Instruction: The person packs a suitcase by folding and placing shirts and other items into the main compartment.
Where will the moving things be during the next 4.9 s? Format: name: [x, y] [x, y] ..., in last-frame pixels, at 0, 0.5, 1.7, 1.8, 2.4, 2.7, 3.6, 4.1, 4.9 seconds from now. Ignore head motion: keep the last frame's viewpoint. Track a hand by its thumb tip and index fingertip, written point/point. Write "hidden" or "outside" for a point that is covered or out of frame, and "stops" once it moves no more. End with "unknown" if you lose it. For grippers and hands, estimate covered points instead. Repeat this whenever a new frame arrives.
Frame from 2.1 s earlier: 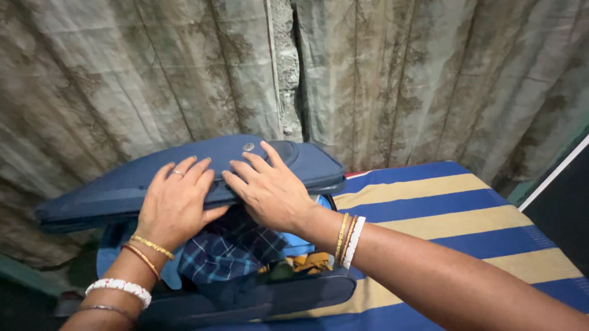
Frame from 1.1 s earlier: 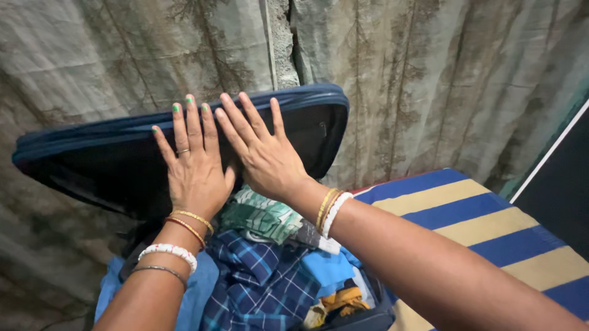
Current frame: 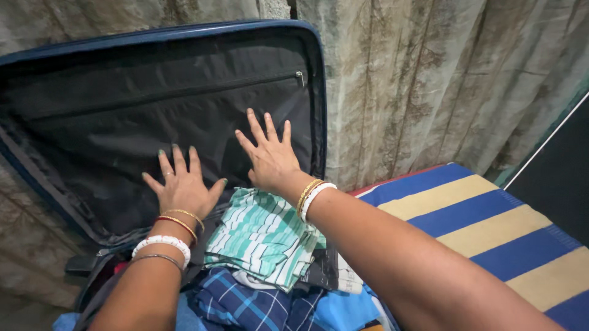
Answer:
navy blue suitcase lid: [170, 129] [194, 156] stops
green and white striped shirt: [262, 237] [262, 237] [297, 260] [303, 261] [342, 292] [346, 267] [328, 243] [305, 246] [546, 179]
left hand: [223, 183]/[190, 147] [253, 209]/[237, 194] [261, 283]/[243, 245] [260, 282]/[243, 244] [235, 241]/[229, 216] [232, 213]/[211, 196] [208, 142]/[236, 149] [109, 156]/[130, 165] [395, 137]/[358, 111]
right hand: [254, 174]/[237, 130] [254, 207]/[253, 189] [274, 255]/[270, 243] [275, 255]/[272, 244] [273, 207]/[267, 193] [287, 116]/[275, 126] [284, 196]/[289, 181] [359, 154]/[375, 141] [531, 36]/[505, 57]

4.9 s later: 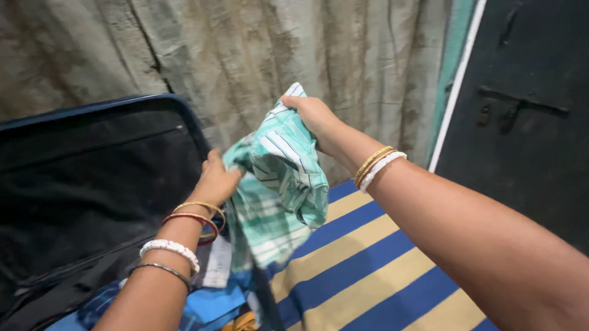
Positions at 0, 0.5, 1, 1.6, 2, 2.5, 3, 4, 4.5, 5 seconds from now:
green and white striped shirt: [276, 179] [298, 191] [275, 182] [293, 192] [288, 197] [299, 188] [280, 190] [280, 189] [286, 182] [280, 184]
left hand: [245, 166]/[224, 152] [273, 154]/[282, 136] [229, 163]/[228, 152] [276, 148]/[282, 140] [257, 124]/[266, 122] [263, 147]/[269, 141] [244, 131]/[249, 129] [242, 146]/[235, 138] [231, 143]/[226, 135] [233, 133]/[224, 119]
right hand: [282, 100]/[275, 112] [302, 112]/[293, 119] [283, 154]/[279, 141] [299, 115]/[287, 126] [303, 138]/[289, 158] [294, 121]/[283, 127] [291, 148]/[284, 150] [297, 138]/[291, 135] [296, 125]/[292, 122] [294, 118]/[289, 105]

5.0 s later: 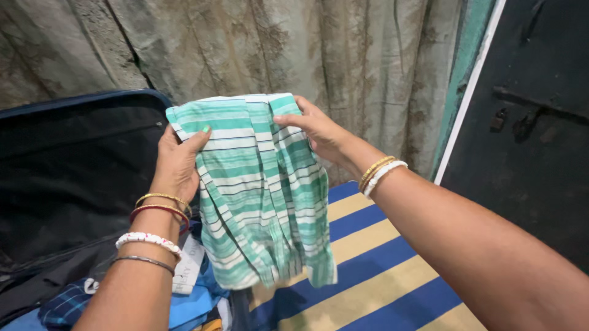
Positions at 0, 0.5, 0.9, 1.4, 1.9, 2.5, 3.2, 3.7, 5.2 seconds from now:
green and white striped shirt: [260, 188] [243, 188] [274, 203] [265, 208] [270, 220] [269, 217] [266, 223] [280, 204] [260, 194]
left hand: [209, 130]/[201, 114] [188, 134]/[177, 122] [245, 177]/[253, 170] [238, 176]/[245, 164] [236, 182]/[209, 174] [238, 192]/[238, 182] [234, 187]/[229, 191] [255, 176]/[250, 180] [242, 165]/[247, 164]
right hand: [276, 117]/[275, 102] [264, 154]/[255, 153] [282, 136]/[272, 145] [278, 168]/[268, 155] [284, 169]/[300, 145] [291, 190]/[284, 164] [282, 190]/[291, 165] [282, 172]/[295, 161] [258, 183]/[252, 178]

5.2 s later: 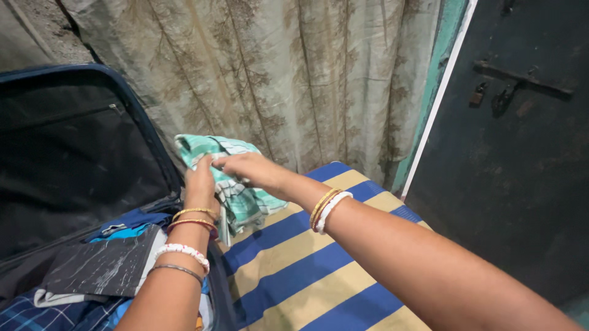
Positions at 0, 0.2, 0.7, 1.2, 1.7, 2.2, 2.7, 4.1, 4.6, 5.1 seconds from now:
green and white striped shirt: [230, 184] [219, 167] [230, 157] [257, 193] [255, 211] [248, 228] stops
left hand: [208, 153]/[214, 152] [190, 151]/[203, 144] [191, 161]/[201, 146] [221, 201]/[212, 196] [230, 222]/[219, 209] [244, 246]/[228, 217] [240, 252]/[239, 230] [204, 218]/[196, 204] [107, 261]/[91, 256] [83, 276]/[46, 278]
right hand: [225, 172]/[220, 167] [242, 164]/[259, 150] [257, 156]/[251, 155] [286, 190]/[282, 182] [280, 201]/[281, 176] [261, 231]/[265, 196] [267, 260]/[249, 224] [211, 220]/[201, 200] [114, 265]/[110, 248] [122, 268]/[128, 258]

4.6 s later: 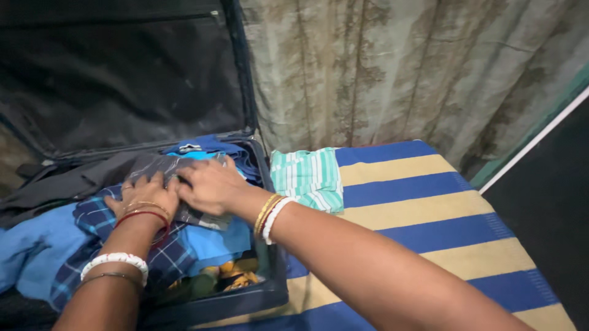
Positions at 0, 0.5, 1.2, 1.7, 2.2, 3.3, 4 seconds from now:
charcoal and light grey patterned shirt: [175, 184] [164, 190] [162, 145] [187, 112] [242, 145] [233, 131] [293, 100]
left hand: [175, 180]/[160, 171] [151, 186]/[120, 178] [142, 110]/[136, 96] [181, 77]/[150, 59] [200, 48]/[203, 34] [156, 78]/[154, 81] outside
right hand: [182, 188]/[180, 169] [187, 193]/[194, 185] [147, 111]/[154, 110] [205, 81]/[188, 74] [235, 30]/[229, 25] outside/[222, 11] [323, 31]/[314, 25]

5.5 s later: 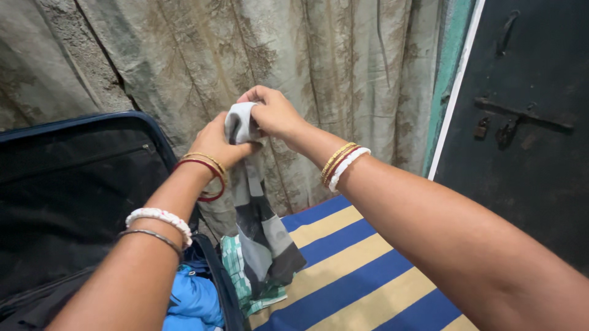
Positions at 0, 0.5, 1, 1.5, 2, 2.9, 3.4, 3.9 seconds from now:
charcoal and light grey patterned shirt: [258, 202] [251, 190] [262, 204] [265, 214] [261, 204] [257, 190] [261, 197] [245, 199]
left hand: [251, 148]/[235, 121] [217, 124]/[215, 124] [240, 165]/[247, 169] [230, 197]/[232, 196] [218, 199]/[229, 191] [238, 212]/[246, 205] [216, 200]/[228, 206] [203, 197]/[205, 189]
right hand: [248, 109]/[239, 104] [252, 167]/[250, 156] [249, 142]/[240, 148] [250, 148]/[240, 157] [244, 161]/[232, 150] [246, 145]/[232, 129] [257, 131]/[244, 116] [236, 145]/[223, 128]

